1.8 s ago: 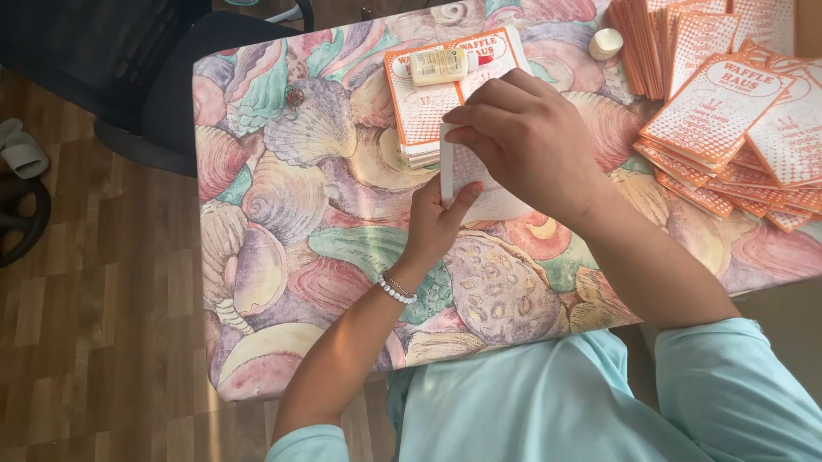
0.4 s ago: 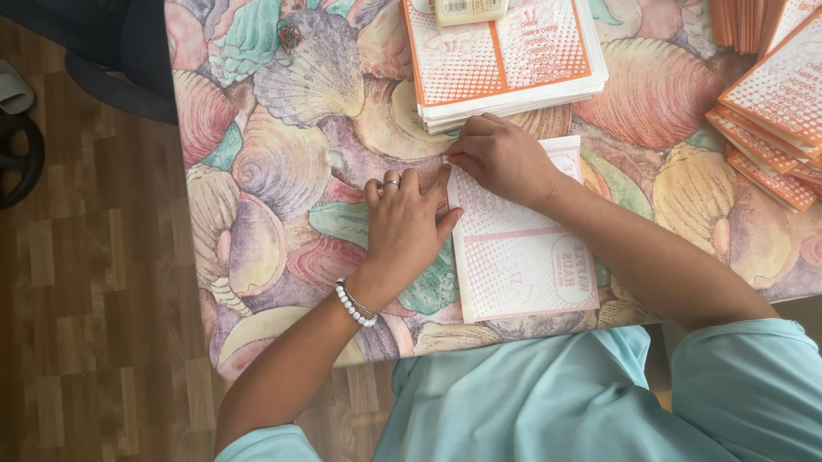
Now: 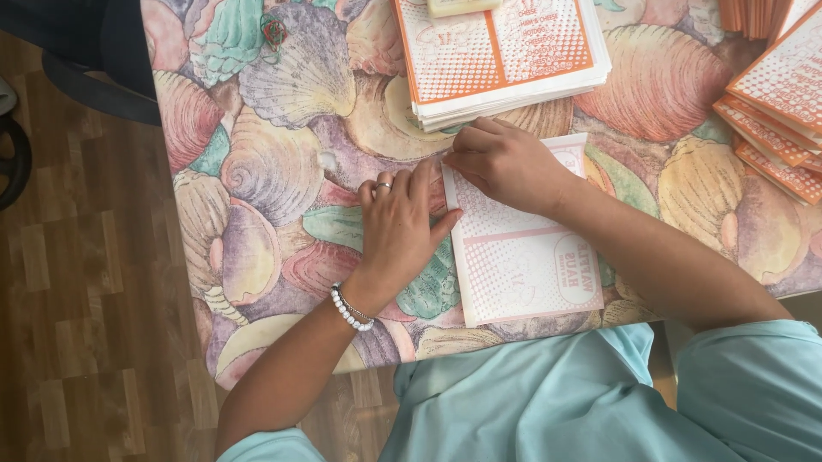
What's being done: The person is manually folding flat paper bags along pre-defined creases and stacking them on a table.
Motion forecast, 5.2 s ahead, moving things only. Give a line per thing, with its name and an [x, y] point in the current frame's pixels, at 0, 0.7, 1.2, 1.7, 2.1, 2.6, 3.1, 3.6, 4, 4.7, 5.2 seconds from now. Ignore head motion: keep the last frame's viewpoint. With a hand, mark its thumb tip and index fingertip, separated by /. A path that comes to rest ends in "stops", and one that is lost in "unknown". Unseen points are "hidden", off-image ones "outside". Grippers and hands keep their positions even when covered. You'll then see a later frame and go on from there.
left hand: [459, 213]/[432, 164] [460, 211]/[439, 166] [460, 209]/[440, 167] [461, 214]/[438, 166] [463, 214]/[436, 164] [459, 212]/[470, 160] [460, 206]/[466, 161] [460, 205]/[478, 159] [463, 205]/[477, 158] [477, 192]/[488, 167] [482, 201]/[495, 162]
right hand: [453, 165]/[454, 163] [465, 175]/[472, 175] [465, 175]/[477, 177] [464, 169]/[460, 168] [467, 172]/[469, 172] [539, 148]/[526, 157] [575, 154]/[554, 153] [570, 167]/[539, 160] [569, 168]/[530, 157] [566, 165]/[544, 156] [568, 167]/[546, 155]

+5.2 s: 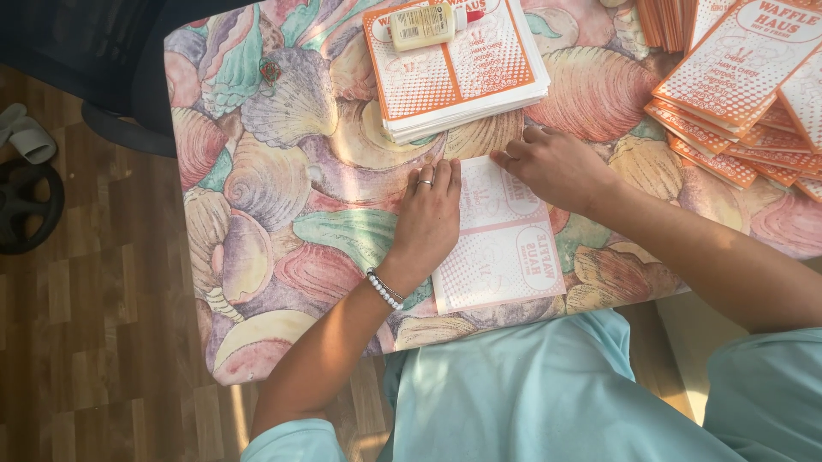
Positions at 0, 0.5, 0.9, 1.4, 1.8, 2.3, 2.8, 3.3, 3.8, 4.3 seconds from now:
orange and white Waffle Haus paper bag: [492, 227] [492, 226] [491, 227] [489, 230] [490, 229] [484, 172] [508, 141] [504, 176] [485, 152] [509, 129]
left hand: [446, 198]/[456, 164] [444, 192]/[462, 161] [442, 188]/[453, 166] [434, 190]/[441, 172] [449, 184]/[441, 166] [441, 145]/[414, 122] [440, 151]/[443, 141] [441, 153]/[436, 131] [474, 120]/[481, 83] [463, 116]/[459, 89]
right hand: [520, 165]/[501, 156] [537, 157]/[524, 156] [488, 175]/[481, 172] [462, 177]/[463, 180] [530, 161]/[527, 164] [515, 163]/[517, 126] [538, 140]/[547, 120] [550, 158]/[547, 154] [469, 146]/[468, 71] [500, 138]/[517, 83]

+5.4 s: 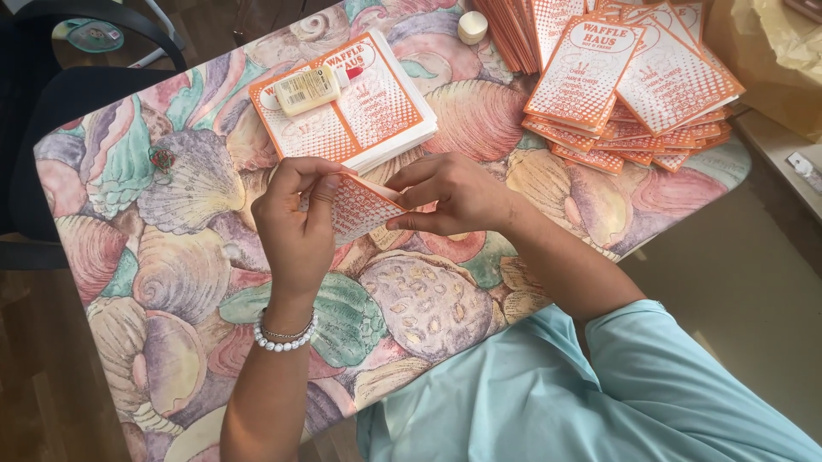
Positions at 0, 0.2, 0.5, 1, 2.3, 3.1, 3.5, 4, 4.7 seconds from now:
orange and white Waffle Haus paper bag: [360, 208] [362, 207] [374, 205] [386, 201] [388, 198] [384, 198] [381, 201] [371, 209] [370, 204]
left hand: [326, 170]/[334, 173] [324, 168]/[332, 168] [339, 171]/[346, 169] [354, 176]/[364, 184] [352, 185]/[352, 167] [336, 179]/[347, 169] [330, 177]/[346, 172] [332, 178]/[346, 174] [317, 172]/[330, 168]
right hand: [380, 225]/[394, 218] [383, 222]/[378, 201] [382, 197]/[384, 142] [397, 180]/[392, 155] [408, 162]/[407, 146] [408, 169]/[408, 155] [408, 171]/[408, 157] [390, 226]/[385, 190] [410, 172]/[406, 160]

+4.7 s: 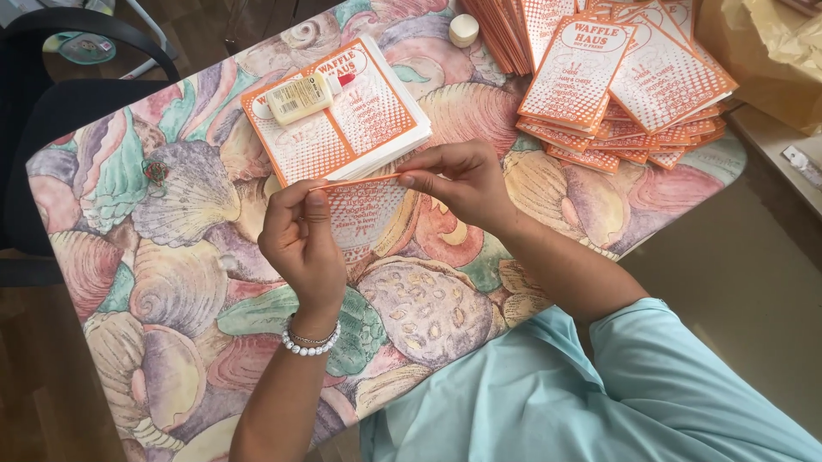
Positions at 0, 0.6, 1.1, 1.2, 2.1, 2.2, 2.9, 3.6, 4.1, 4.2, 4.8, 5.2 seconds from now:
orange and white Waffle Haus paper bag: [365, 214] [365, 219] [382, 214] [394, 220] [397, 187] [397, 180] [432, 227] [432, 223] [431, 225] [432, 224] [431, 226] [425, 227]
left hand: [309, 185]/[323, 179] [300, 203]/[311, 198] [326, 188]/[331, 181] [339, 189]/[339, 180] [336, 188]/[324, 185] [339, 190]/[328, 189] [394, 254]/[402, 230] [402, 267]/[405, 234] [400, 272]/[404, 233] stops
right hand: [404, 180]/[399, 168] [409, 192]/[404, 173] [423, 166]/[427, 157] [426, 153]/[429, 148] [362, 214]/[381, 218] [365, 210]/[383, 215] [428, 272]/[432, 267] [465, 248]/[463, 250] [482, 239]/[476, 245] [484, 239]/[479, 245] [468, 232]/[458, 237] [423, 203]/[419, 203]

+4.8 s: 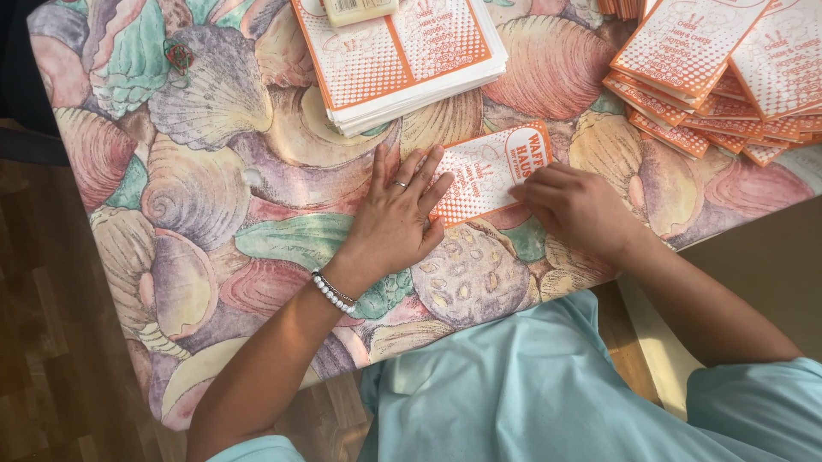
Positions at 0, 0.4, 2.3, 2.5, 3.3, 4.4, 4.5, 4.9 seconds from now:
orange and white Waffle Haus paper bag: [485, 176] [479, 177] [484, 175] [487, 173] [478, 179] [495, 191] [500, 181] [477, 122]
left hand: [439, 220]/[451, 177] [439, 220]/[449, 178] [442, 222]/[467, 180] [444, 220]/[470, 180] [442, 223]/[455, 154] [474, 172]/[482, 180] [455, 152]/[466, 156] [408, 141]/[421, 136]
right hand: [527, 190]/[513, 194] [480, 148]/[474, 147] unknown

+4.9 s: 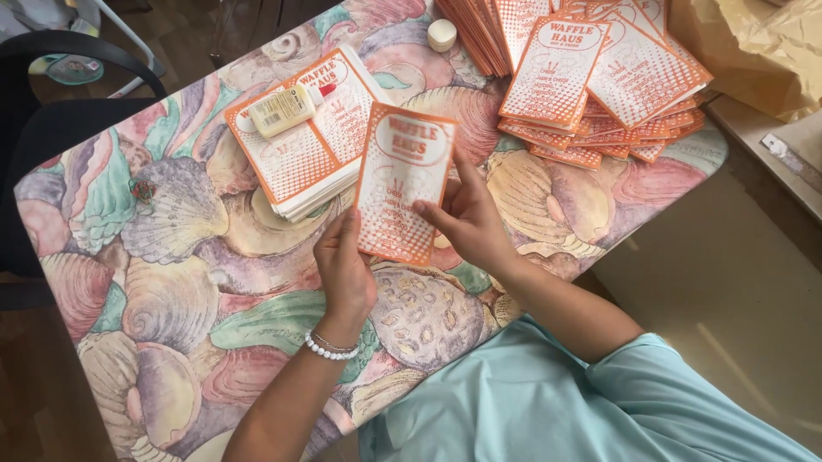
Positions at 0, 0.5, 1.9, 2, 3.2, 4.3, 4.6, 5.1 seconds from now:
orange and white Waffle Haus paper bag: [403, 185] [414, 166] [611, 39] stops
small glue bottle with red tip: [284, 109] [284, 109] [284, 109] [284, 109] [284, 109] [284, 109] [284, 109] [271, 48]
left hand: [346, 215]/[358, 208] [382, 219]/[391, 214] [308, 205]/[295, 188] [306, 200]/[298, 191] [288, 184]/[281, 185] [276, 183]/[267, 168] [267, 178]/[263, 153] [263, 143]/[258, 158]
right hand: [417, 207]/[450, 132] [446, 172]/[444, 140] [384, 154]/[375, 118] [344, 188]/[326, 156] [317, 173]/[306, 177] [312, 170]/[299, 165] [302, 148]/[276, 106] [286, 78]/[270, 50]

